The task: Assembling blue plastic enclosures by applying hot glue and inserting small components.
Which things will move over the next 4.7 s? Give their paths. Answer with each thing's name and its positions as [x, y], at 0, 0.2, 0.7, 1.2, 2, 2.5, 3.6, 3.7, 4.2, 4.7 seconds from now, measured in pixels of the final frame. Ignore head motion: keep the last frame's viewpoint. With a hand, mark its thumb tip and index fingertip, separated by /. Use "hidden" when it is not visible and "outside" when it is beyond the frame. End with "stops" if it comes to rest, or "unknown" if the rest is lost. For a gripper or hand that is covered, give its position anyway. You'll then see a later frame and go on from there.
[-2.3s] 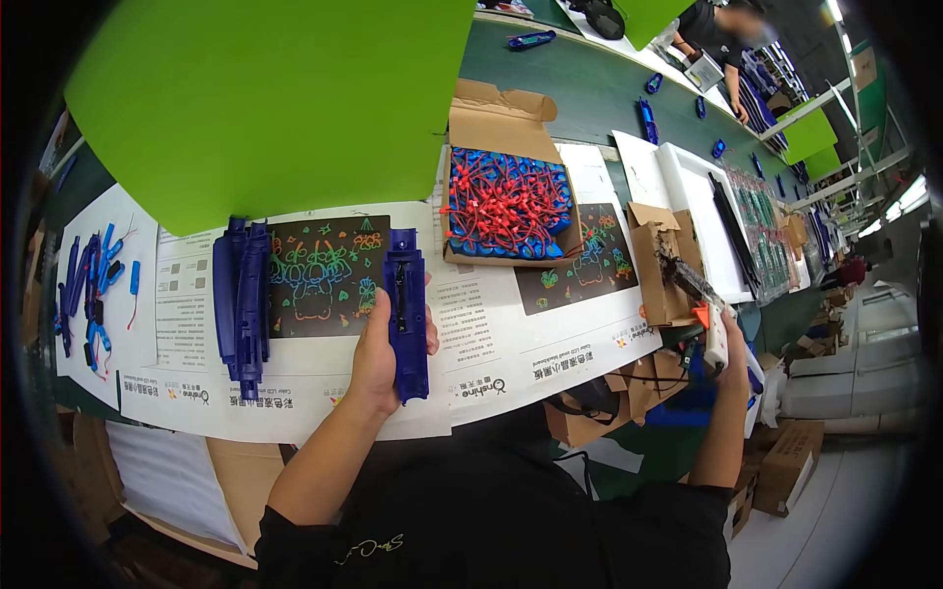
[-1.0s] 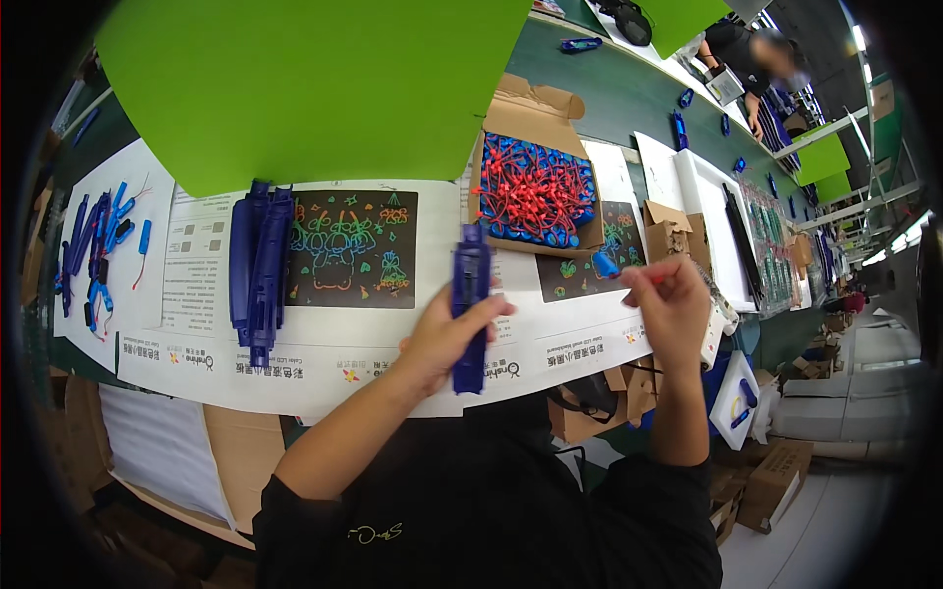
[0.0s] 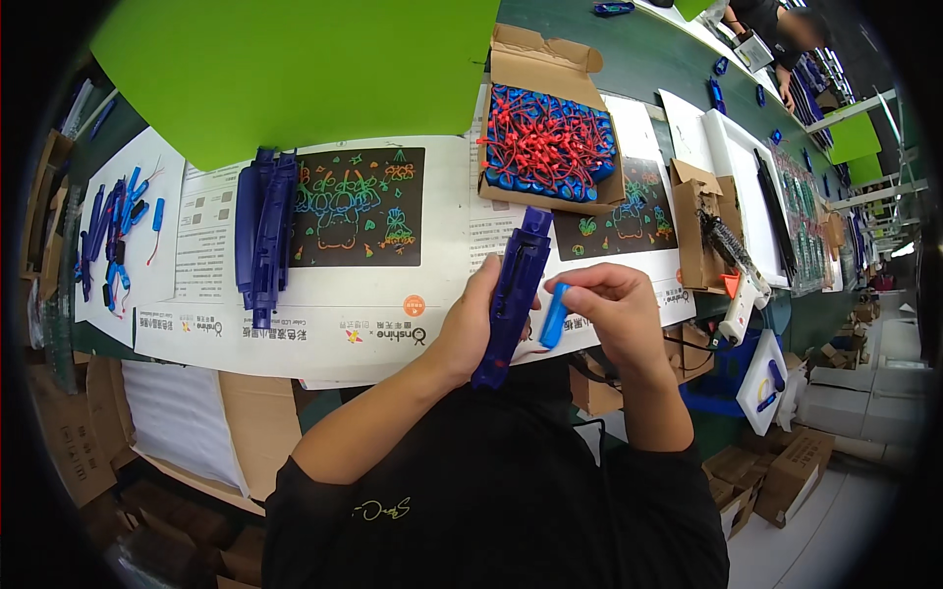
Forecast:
white hot glue gun: [740, 272] [740, 272] [740, 272] [740, 272] [740, 272] [740, 272] [740, 263] [753, 256] [809, 283] [644, 264]
dark blue plastic enclosure: [513, 297] [517, 300] [521, 295] [520, 301] [646, 31] [657, 38] stops
dark blue plastic enclosure: [270, 239] [270, 239] [270, 239] [270, 239] [269, 205] [284, 226] [492, 271] [484, 265] [462, 260] [470, 257]
blue battery with red wire: [554, 315] [539, 297] [528, 286] [523, 283] [647, 24] [657, 32] stops
left hand: [488, 255]/[534, 289] [493, 258]/[538, 278] [499, 254]/[543, 277] [526, 275]/[539, 271] [288, 240]/[257, 228] [295, 257]/[271, 215] [484, 248]/[496, 231] [477, 244]/[488, 227] [446, 230]/[479, 244] [448, 221]/[490, 248]
right hand: [569, 293]/[562, 279] [551, 284]/[551, 266] [536, 278]/[539, 257] [529, 278]/[528, 256] [661, 29]/[656, 37] [633, 23]/[637, 18] [741, 294]/[737, 291] [741, 295]/[744, 283] [776, 329]/[790, 280] [636, 345]/[617, 309]

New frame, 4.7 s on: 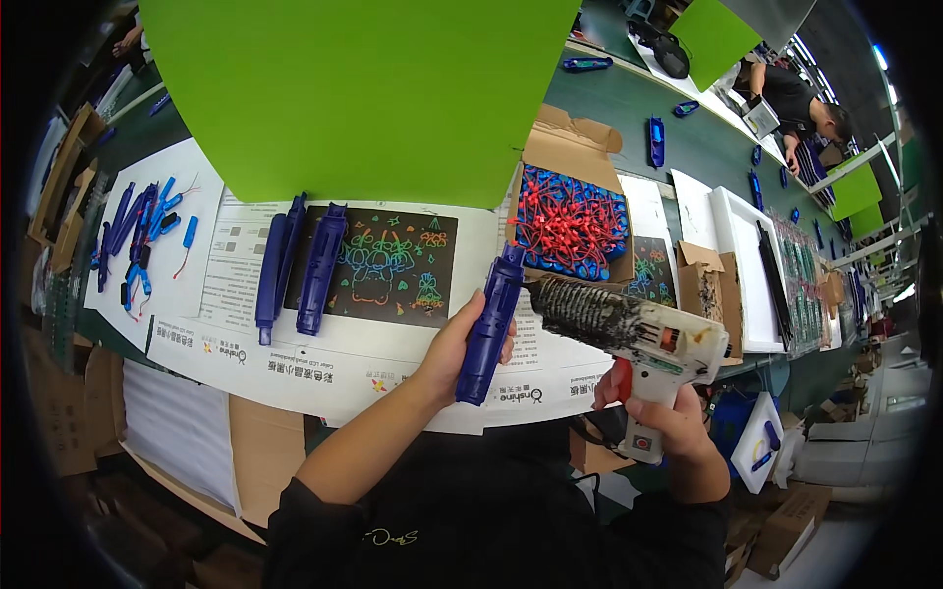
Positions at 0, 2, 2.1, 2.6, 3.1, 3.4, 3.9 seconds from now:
white hot glue gun: [645, 339] [639, 309] [635, 324] [752, 347] [737, 335] stops
dark blue plastic enclosure: [491, 324] [492, 324] [491, 324] [455, 312] [451, 309] [461, 309] [496, 334]
blue battery with red wire: hidden hidden hidden hidden hidden [619, 254] [565, 315]
left hand: [474, 290]/[509, 317] [478, 291]/[507, 315] [473, 291]/[504, 316] [424, 285]/[469, 299] [425, 280]/[470, 275] [437, 276]/[483, 277] [515, 322]/[518, 310]
right hand: [634, 409]/[619, 378] [635, 380]/[618, 348] [637, 384]/[621, 336] [759, 361]/[749, 362] [680, 271]/[684, 272] [622, 262]/[631, 252] [588, 329]/[592, 321]

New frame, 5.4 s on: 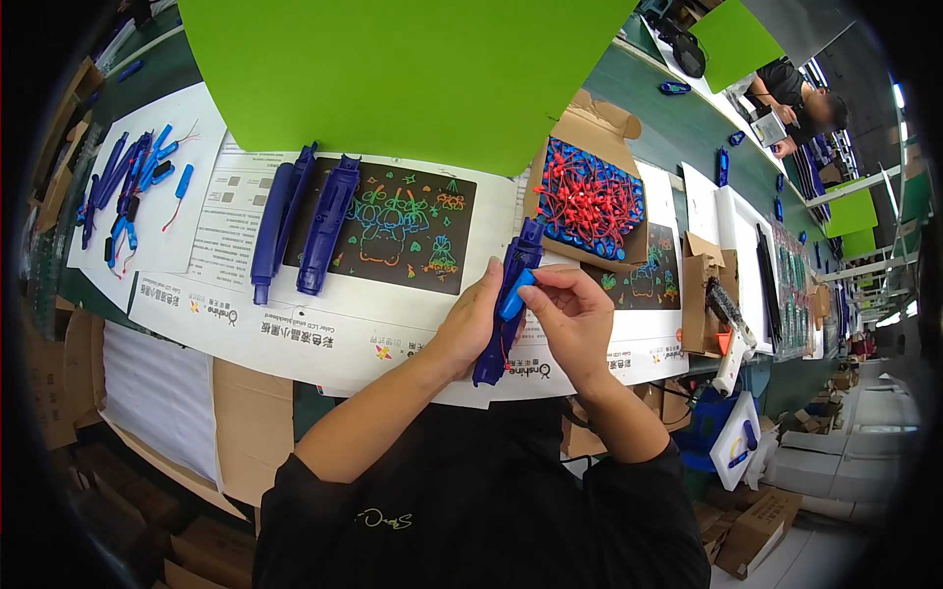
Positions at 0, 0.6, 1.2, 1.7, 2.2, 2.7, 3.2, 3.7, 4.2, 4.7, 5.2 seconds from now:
white hot glue gun: [732, 327] [732, 327] [732, 327] [732, 327] [732, 327] [746, 314] [776, 314] [678, 288] [632, 314] [647, 270] [650, 258]
dark blue plastic enclosure: [508, 303] [513, 305] [741, 143] [648, 133] [699, 149] stops
dark blue plastic enclosure: [329, 225] [329, 225] [329, 225] [328, 223] [370, 225] [494, 237] [499, 247] [507, 247] stops
blue battery with red wire: [517, 294] [515, 290] [745, 139] [650, 122] [703, 143] stops
left hand: [490, 257]/[528, 300] [535, 306]/[539, 286] [398, 267]/[371, 197] [331, 273]/[311, 232] [351, 275]/[333, 233] [475, 246]/[505, 257] [475, 252]/[495, 269] [482, 249]/[506, 267] stops
right hand: [523, 295]/[533, 275] [577, 278]/[570, 265] [739, 134]/[724, 137] [650, 107]/[659, 113] [751, 354]/[750, 381] [726, 353]/[734, 347] [740, 358]/[748, 326] [651, 358]/[641, 314] [615, 380]/[606, 349] [627, 349]/[616, 314] [633, 331]/[621, 302]

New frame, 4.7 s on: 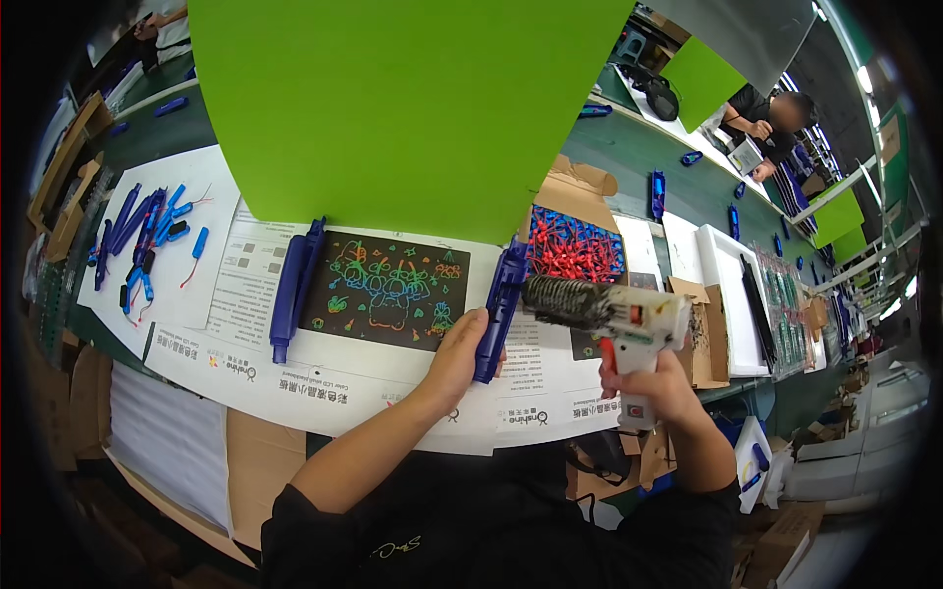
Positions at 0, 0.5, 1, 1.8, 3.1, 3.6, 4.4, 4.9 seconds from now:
white hot glue gun: [625, 317] [625, 306] [658, 298] [725, 360] stops
dark blue plastic enclosure: [500, 311] [501, 313] [491, 307] [481, 302] [485, 316] [509, 321] [521, 327] [506, 324]
blue battery with red wire: hidden hidden hidden hidden [519, 351] [541, 364] [523, 318] [506, 313]
left hand: [478, 312]/[497, 326] [480, 311]/[499, 327] [458, 304]/[491, 317] [453, 301]/[497, 311] [517, 345]/[507, 331] [520, 336]/[525, 342] [499, 321]/[525, 346] [517, 330]/[522, 345]
right hand: [615, 389]/[603, 360] [619, 372]/[606, 348] [669, 362]/[650, 323] [738, 371]/[745, 389] [542, 377]/[531, 353] [555, 360]/[550, 336] [528, 309]/[538, 292] [561, 306]/[549, 291]

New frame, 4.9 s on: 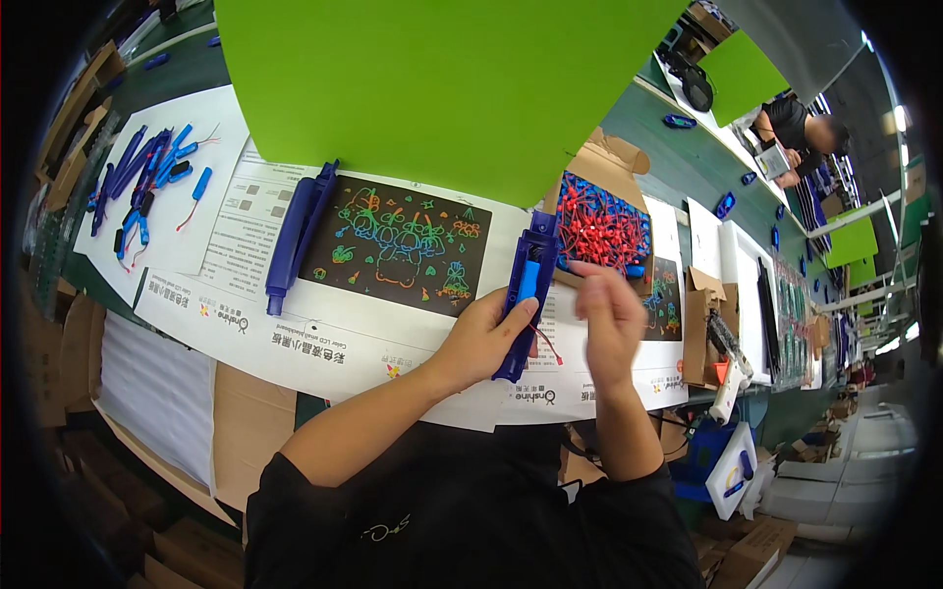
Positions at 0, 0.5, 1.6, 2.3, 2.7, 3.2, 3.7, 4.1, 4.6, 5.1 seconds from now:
white hot glue gun: [729, 358] [729, 358] [729, 358] [725, 369] [745, 346] [798, 392] [890, 443] [796, 405] [868, 502] [711, 375]
dark blue plastic enclosure: [526, 296] [730, 169] [712, 191] stops
dark blue plastic enclosure: [290, 244] [290, 244] [541, 277] [545, 347] [545, 339] [550, 348] [539, 320] [549, 327] [539, 318] [548, 328]
blue battery with red wire: [528, 284] [737, 164] [715, 187] stops
left hand: [534, 303]/[536, 320] [365, 274]/[341, 217] [567, 318]/[576, 261] [551, 340]/[553, 362] [549, 332]/[555, 354] [553, 337]/[556, 357] [531, 304]/[555, 333] [537, 308]/[558, 341] [530, 297]/[557, 332] [537, 311]/[561, 334]
right hand: [585, 284]/[574, 266] [740, 150]/[729, 151] [593, 343]/[611, 274] [742, 380]/[731, 404] [735, 376]/[741, 367] [784, 412]/[787, 400] [866, 431]/[879, 414] [781, 425]/[787, 410] [874, 466]/[884, 431] [690, 421]/[689, 392]

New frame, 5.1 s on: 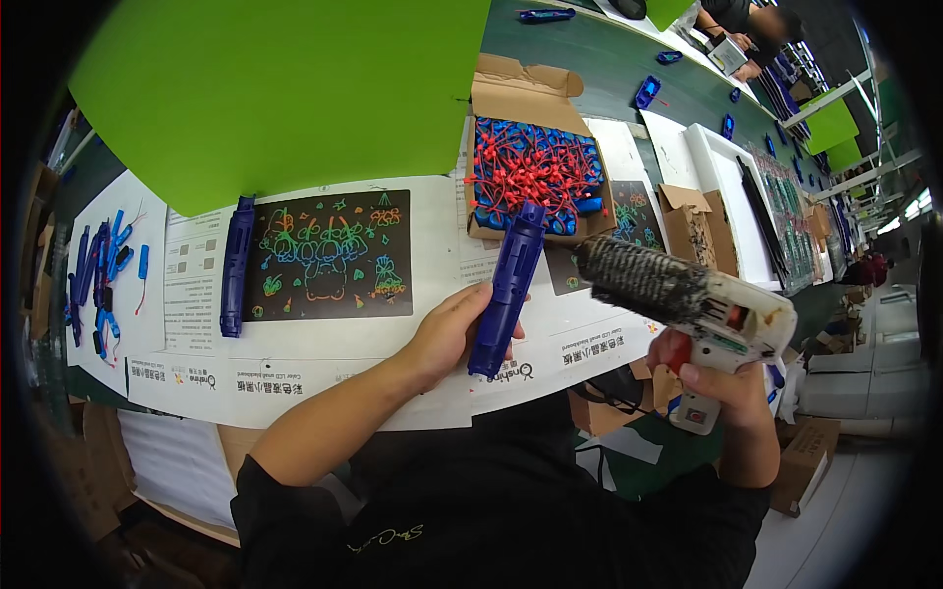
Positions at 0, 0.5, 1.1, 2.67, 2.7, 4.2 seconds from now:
white hot glue gun: [704, 306] [657, 308] [663, 310] [671, 277] [672, 281] [745, 285]
dark blue plastic enclosure: [507, 292] [506, 296] [505, 291] [511, 291] [511, 294] [483, 259]
left hand: [482, 280]/[521, 296] [484, 281]/[521, 302] [481, 280]/[519, 298] [486, 284]/[519, 301] [486, 284]/[519, 301] [451, 254]/[503, 265]
right hand: [686, 372]/[680, 335] [640, 367]/[636, 344] [649, 369]/[641, 348] [662, 333]/[655, 307] [661, 332]/[653, 306] [759, 299]/[755, 318]

